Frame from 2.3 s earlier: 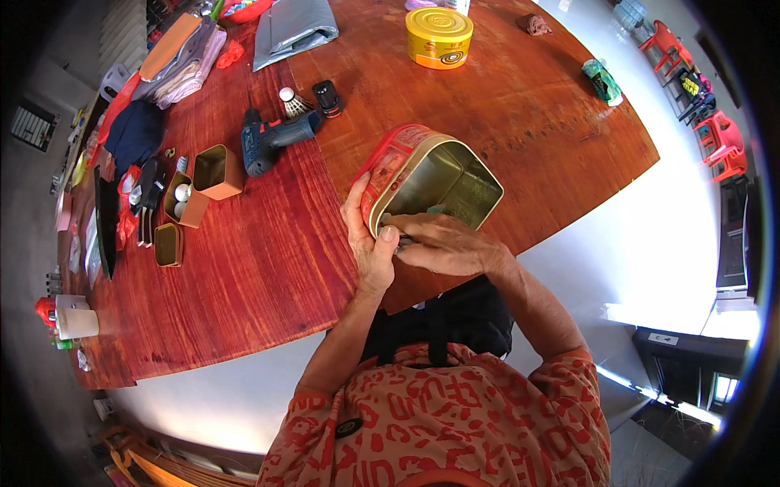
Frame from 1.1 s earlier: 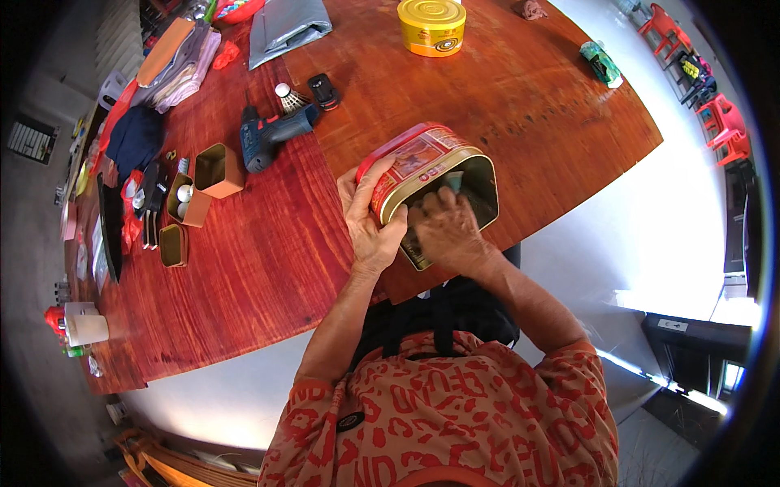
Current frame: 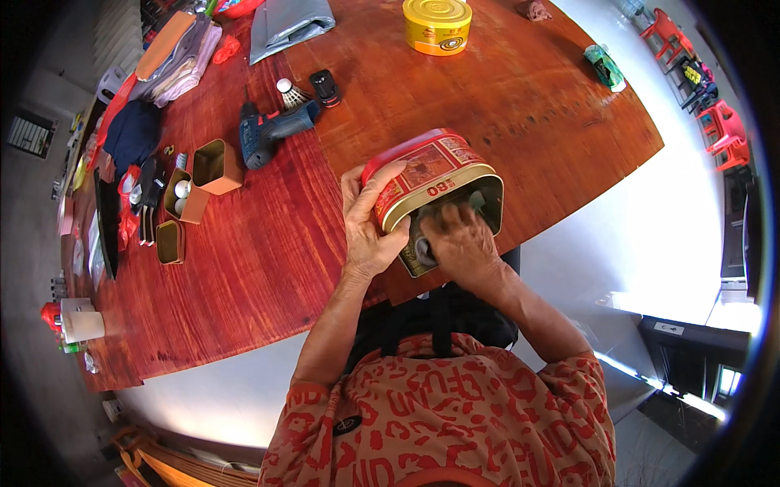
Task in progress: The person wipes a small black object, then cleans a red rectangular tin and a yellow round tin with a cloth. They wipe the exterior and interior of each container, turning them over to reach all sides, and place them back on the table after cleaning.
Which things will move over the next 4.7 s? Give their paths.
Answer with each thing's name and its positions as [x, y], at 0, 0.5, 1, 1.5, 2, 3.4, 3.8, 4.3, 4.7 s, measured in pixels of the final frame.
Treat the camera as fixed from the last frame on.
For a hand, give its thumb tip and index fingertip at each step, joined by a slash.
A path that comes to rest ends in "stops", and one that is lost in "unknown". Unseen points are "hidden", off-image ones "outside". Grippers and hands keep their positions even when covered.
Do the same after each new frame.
grey and teal cloth: [429, 243] [442, 234] [466, 175] [429, 238] [418, 246] [471, 159] [488, 194] [485, 151] [484, 233]
left hand: [401, 218]/[402, 167] [408, 201]/[398, 154] [416, 192]/[403, 147] [408, 208]/[396, 160] [395, 210]/[382, 163] [419, 219]/[393, 152] [415, 220]/[391, 156] [418, 219]/[393, 155] [422, 224]/[391, 161]
right hand: [435, 238]/[429, 223] [450, 240]/[448, 233] [465, 214]/[463, 207] [435, 238]/[429, 232] [421, 250]/[419, 238] [477, 198]/[470, 173] [488, 227]/[480, 213] [490, 174]/[484, 158] [483, 250]/[485, 234]

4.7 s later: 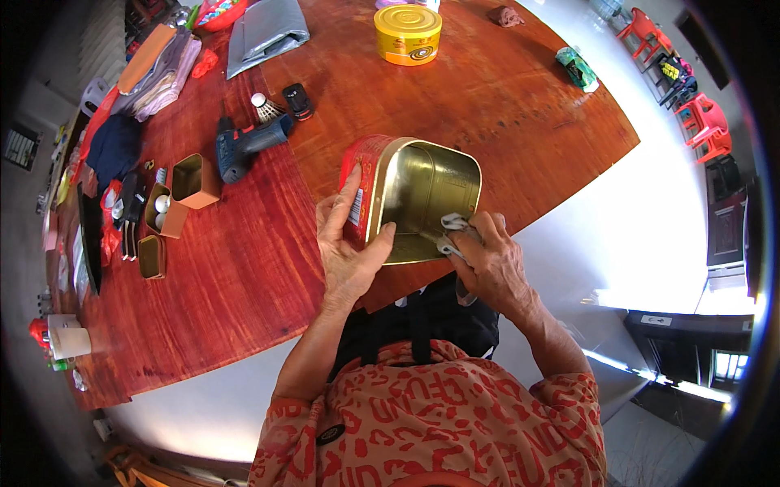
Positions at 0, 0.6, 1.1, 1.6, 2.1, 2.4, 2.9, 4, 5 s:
red rectangular tin: [409, 198] [396, 193] [384, 184] [382, 184] [383, 180] [391, 188] [395, 199] [390, 214] [390, 203]
grey and teal cloth: [455, 237] [407, 245] [447, 219] [441, 212] [433, 200] [436, 167] [425, 187] [416, 170] [372, 239]
left hand: [391, 232]/[358, 171] [369, 211]/[336, 169] [334, 196]/[325, 173] [405, 243]/[395, 213] [400, 238]/[392, 225] [401, 250]/[394, 234] [403, 255]/[397, 241] [355, 217]/[359, 244] [340, 223]/[351, 244]
right hand: [454, 255]/[456, 239] [414, 267]/[405, 241] [436, 215]/[446, 196] [443, 210]/[448, 204] [425, 226]/[418, 187] [427, 184]/[409, 152] [425, 211]/[399, 181] [403, 190]/[398, 153] [382, 251]/[374, 220]

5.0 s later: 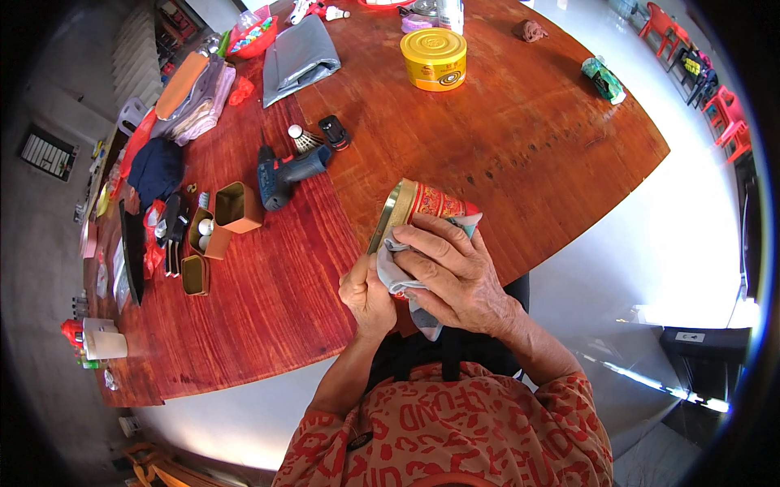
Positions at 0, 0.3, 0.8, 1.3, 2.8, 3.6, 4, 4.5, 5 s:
red rectangular tin: [423, 235] [418, 256] [403, 279] [408, 277] [413, 283] [408, 280] [410, 270] [405, 252] [403, 281]
grey and teal cloth: [405, 270] [434, 238] [413, 283] [413, 281] [440, 238] [420, 209] [386, 291] [383, 302] [419, 267]
left hand: [376, 255]/[386, 273] [381, 270]/[387, 282] [366, 282]/[372, 288] [368, 284]/[368, 296] [363, 290]/[365, 302] [346, 283]/[352, 303] [358, 270]/[365, 285] [347, 254]/[368, 276] [354, 295]/[358, 298]
right hand: [414, 281]/[406, 253] [426, 241]/[425, 207] [419, 293]/[411, 260] [420, 307]/[401, 278] [458, 249]/[440, 223] [434, 229]/[420, 206] [406, 305]/[391, 291] [394, 335]/[379, 313] [427, 292]/[417, 266]

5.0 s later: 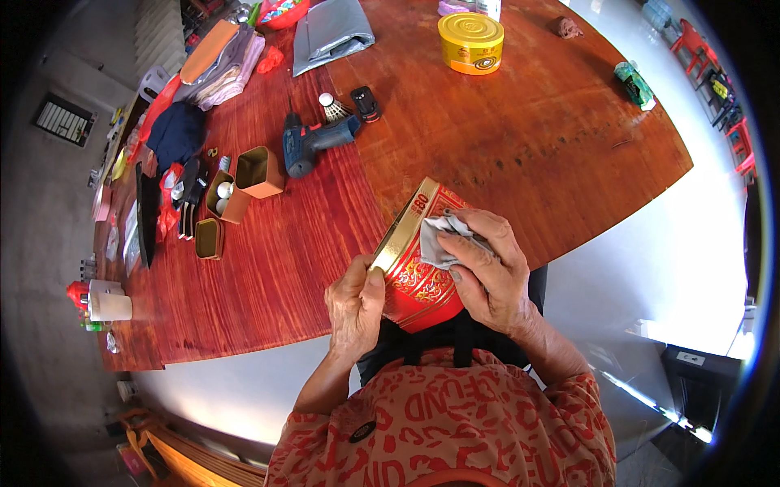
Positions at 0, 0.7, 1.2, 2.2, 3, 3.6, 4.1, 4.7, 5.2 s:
red rectangular tin: [427, 256] [423, 245] [423, 240] [411, 257] [429, 231] [414, 249] [402, 261] [408, 248] [400, 248]
grey and teal cloth: [446, 241] [438, 201] [430, 191] [423, 254] [420, 258] [441, 194] [392, 246] [391, 260] [437, 190]
left hand: [376, 265]/[378, 270] [387, 241]/[388, 276] [385, 239]/[388, 271] [390, 239]/[384, 235] [398, 259]/[381, 267] [379, 277]/[364, 257] [368, 272]/[369, 290] [354, 260]/[367, 282] [343, 250]/[356, 273]
right hand: [451, 268]/[445, 239] [445, 233]/[440, 205] [440, 216]/[434, 187] [426, 278]/[413, 253] [435, 278]/[416, 256] [449, 220]/[436, 191] [407, 271]/[392, 248] [402, 288]/[388, 261] [442, 223]/[438, 191]

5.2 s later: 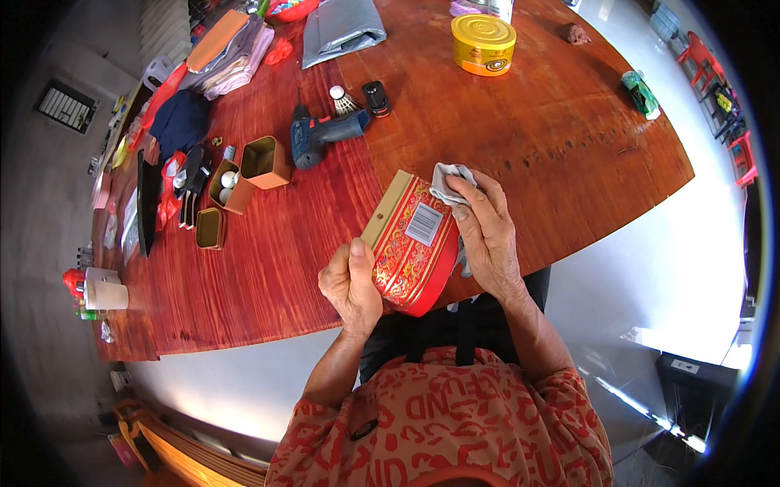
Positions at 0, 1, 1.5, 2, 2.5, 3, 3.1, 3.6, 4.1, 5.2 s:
red rectangular tin: [412, 242] [402, 245] [393, 238] [405, 236] [423, 226] [422, 219] [423, 216] [399, 216] [398, 219] [393, 217]
grey and teal cloth: [451, 186] [445, 209] [448, 232] [487, 240] [464, 220] [446, 243] [439, 237] [447, 215] [434, 180] [453, 214]
left hand: [355, 241]/[366, 266] [339, 240]/[346, 266] [329, 229]/[340, 259] [343, 222]/[356, 249] [364, 213]/[376, 244] [356, 209]/[374, 238] [355, 206]/[375, 235] [327, 193]/[343, 188] [327, 198]/[343, 193] [318, 200]/[335, 198]
right hand: [454, 219]/[452, 187] [464, 213]/[433, 195] [429, 208]/[415, 190] [486, 215]/[475, 215] [471, 244]/[462, 214] [440, 274]/[441, 241] [437, 260]/[442, 218] [448, 236]/[449, 194] [430, 209]/[428, 166] [450, 233]/[455, 199]

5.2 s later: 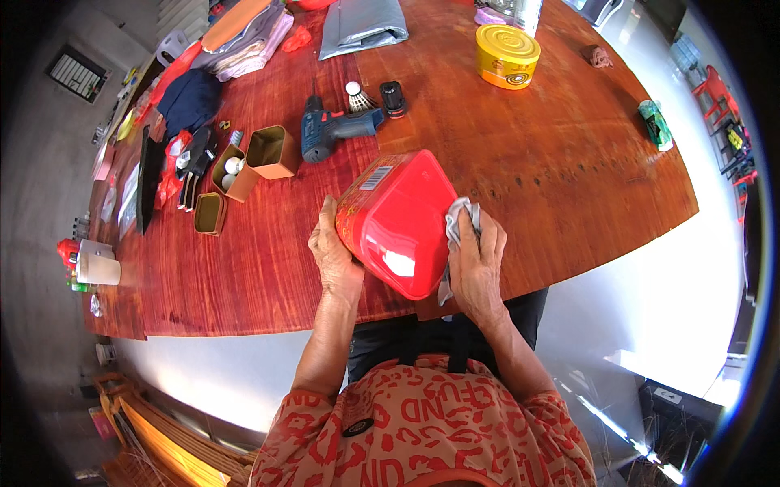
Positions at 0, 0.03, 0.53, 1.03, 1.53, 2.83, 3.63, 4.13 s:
red rectangular tin: [399, 223] [398, 223] [398, 219] [405, 209] [401, 213] [447, 218] [456, 233] [446, 248]
grey and teal cloth: [459, 226] [461, 230] [445, 198] [388, 260] [465, 241] [442, 246] [423, 241] [455, 212]
left hand: [324, 198]/[342, 198] [324, 198]/[341, 198] [329, 192]/[344, 189] [328, 187]/[345, 186] [323, 185]/[337, 181] [388, 201]/[412, 227] [386, 235]/[411, 263] [392, 239]/[406, 267]
right hand: [454, 245]/[464, 212] [456, 249]/[466, 217] [439, 226]/[442, 187] [401, 282]/[379, 260] [469, 262]/[460, 238] [458, 264]/[446, 243] [435, 258]/[419, 237] [453, 201]/[444, 178]

